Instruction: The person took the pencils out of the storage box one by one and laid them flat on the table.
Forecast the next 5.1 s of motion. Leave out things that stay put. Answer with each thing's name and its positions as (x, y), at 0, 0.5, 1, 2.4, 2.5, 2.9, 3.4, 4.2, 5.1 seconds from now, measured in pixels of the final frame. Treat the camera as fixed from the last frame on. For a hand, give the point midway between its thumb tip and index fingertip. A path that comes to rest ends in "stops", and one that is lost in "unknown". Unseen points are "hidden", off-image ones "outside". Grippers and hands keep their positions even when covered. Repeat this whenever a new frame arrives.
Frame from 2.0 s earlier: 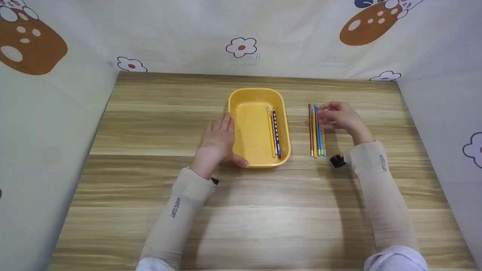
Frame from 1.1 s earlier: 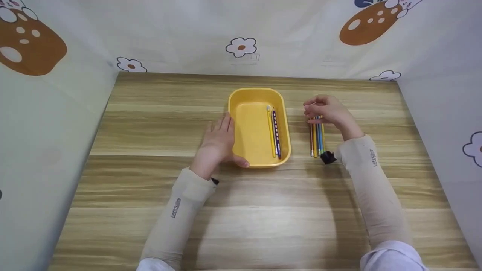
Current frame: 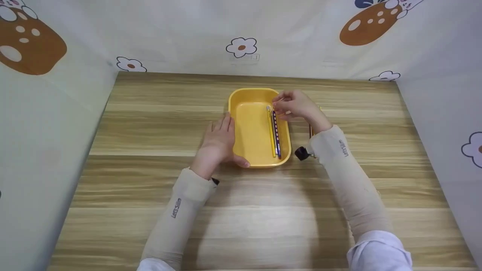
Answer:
yellow pencil with blue eraser: (271, 132) (271, 132) (271, 132) (266, 131) (264, 131) (258, 129) (257, 122) (265, 116) (284, 114)
right hand: (270, 106) (260, 103) (260, 111) (262, 116) (261, 120) (254, 118) (252, 112) (260, 105) (279, 104)

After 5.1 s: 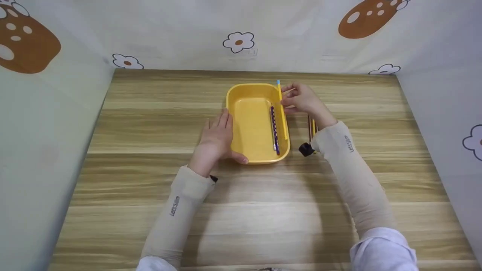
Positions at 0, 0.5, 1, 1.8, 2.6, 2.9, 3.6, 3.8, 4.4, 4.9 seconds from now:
yellow pencil with blue eraser: (282, 110) (290, 109) (302, 112) (319, 117) (325, 121) stops
right hand: (278, 99) (288, 99) (301, 101) (317, 107) (322, 114) (321, 114) (321, 111) (321, 110) (319, 108) (317, 107)

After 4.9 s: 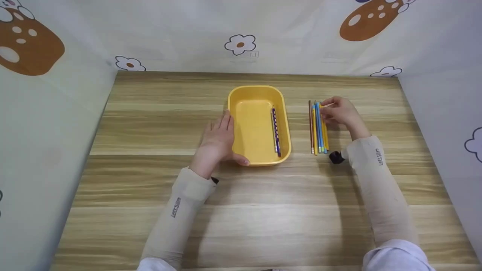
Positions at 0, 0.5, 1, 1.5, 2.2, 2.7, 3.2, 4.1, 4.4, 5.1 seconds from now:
right hand: (318, 109) (314, 109) (306, 106) (298, 103) (281, 100) (269, 104) (261, 112) (265, 118) (264, 126) (263, 127)

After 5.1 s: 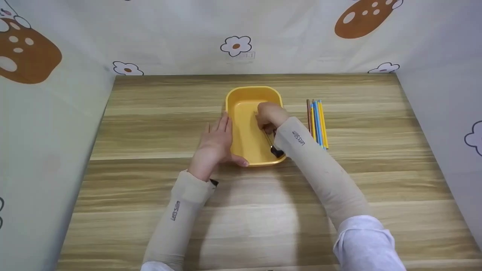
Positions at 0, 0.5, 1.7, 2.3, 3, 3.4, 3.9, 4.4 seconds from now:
thin shiny gold pencil: (264, 132) (257, 126) (278, 107) (298, 107) (315, 113) (322, 116) (328, 119) (326, 122)
right hand: (261, 128) (251, 121) (273, 102) (294, 101) (311, 106) (318, 109) (324, 114) (321, 116)

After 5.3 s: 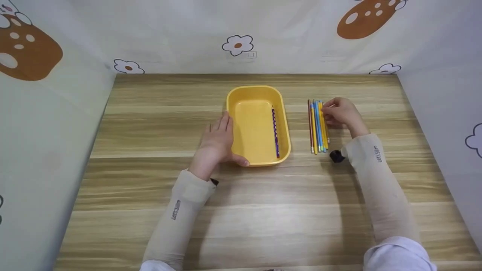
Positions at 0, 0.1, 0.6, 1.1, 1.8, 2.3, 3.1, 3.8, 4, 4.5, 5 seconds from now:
purple polka-dot pencil: (276, 132) (276, 132) (276, 132) (276, 132) (276, 132) (276, 132) (276, 132) (273, 135) (270, 135) (271, 134) (265, 131)
right hand: (321, 111) (319, 110) (313, 107) (302, 104) (279, 102) (262, 102) (259, 118) (269, 126) (267, 129) (265, 127) (259, 124)

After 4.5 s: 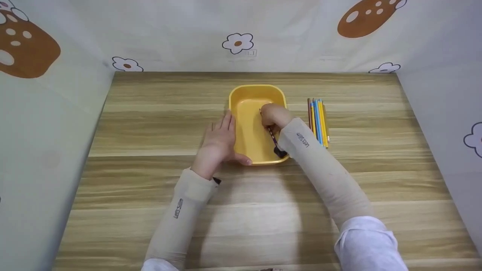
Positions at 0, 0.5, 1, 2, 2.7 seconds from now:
purple polka-dot pencil: (271, 132) (265, 130) (266, 124) (298, 107) (329, 115)
right hand: (265, 126) (258, 122) (260, 112) (293, 95) (323, 102)

